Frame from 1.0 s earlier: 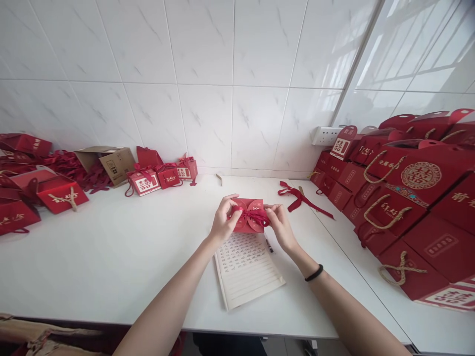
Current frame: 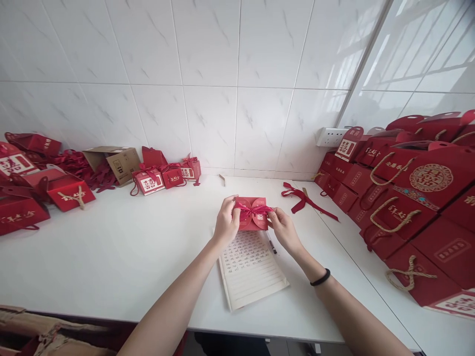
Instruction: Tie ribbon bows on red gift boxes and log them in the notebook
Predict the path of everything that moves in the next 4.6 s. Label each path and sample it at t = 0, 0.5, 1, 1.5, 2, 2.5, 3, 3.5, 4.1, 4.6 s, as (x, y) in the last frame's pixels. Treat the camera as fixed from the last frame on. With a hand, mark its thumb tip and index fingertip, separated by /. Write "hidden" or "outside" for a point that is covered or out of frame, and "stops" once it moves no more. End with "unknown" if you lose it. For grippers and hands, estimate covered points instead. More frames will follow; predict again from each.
left hand: (235, 206)/(243, 203) (241, 209)/(239, 215) (239, 204)/(238, 210) (236, 203)/(237, 208) (239, 204)/(237, 212) (241, 202)/(237, 211) (255, 214)/(244, 196) stops

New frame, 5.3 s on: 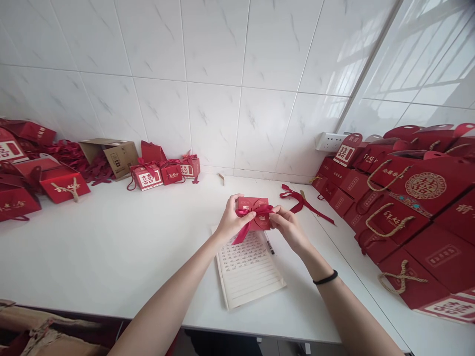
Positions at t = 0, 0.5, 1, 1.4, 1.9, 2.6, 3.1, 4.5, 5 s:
left hand: (256, 212)/(244, 196) (255, 212)/(243, 196) (252, 208)/(243, 196) (245, 206)/(240, 207) (243, 204)/(240, 212) (243, 204)/(238, 214) (242, 205)/(236, 217) stops

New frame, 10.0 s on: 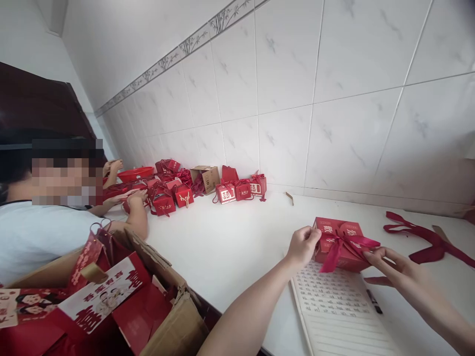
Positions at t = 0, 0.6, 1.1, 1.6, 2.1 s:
left hand: (323, 229)/(314, 242) (323, 227)/(311, 239) (322, 228)/(311, 239) (321, 226)/(313, 238) (344, 263)/(342, 222)

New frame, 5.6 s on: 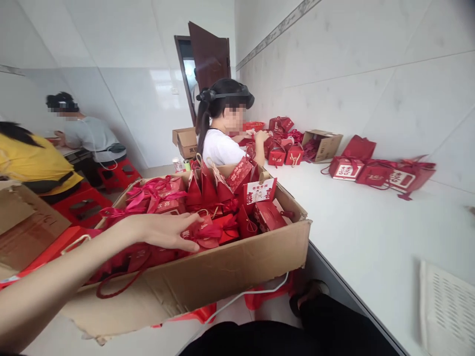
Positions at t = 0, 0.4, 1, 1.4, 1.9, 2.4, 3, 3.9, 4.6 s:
left hand: (197, 247)/(203, 218) (335, 225)/(329, 208) outside outside outside outside outside outside outside

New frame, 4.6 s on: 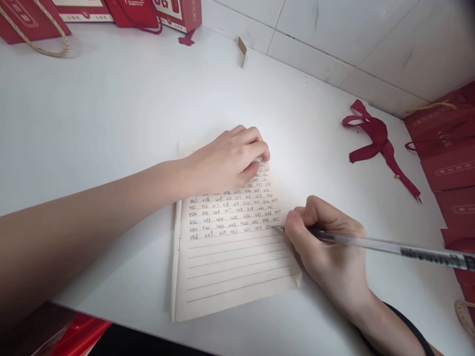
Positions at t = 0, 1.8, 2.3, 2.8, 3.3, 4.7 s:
clear pen with black grip: (375, 244) (372, 258) stops
left hand: (258, 166)/(268, 166) (228, 165)/(232, 167) unknown

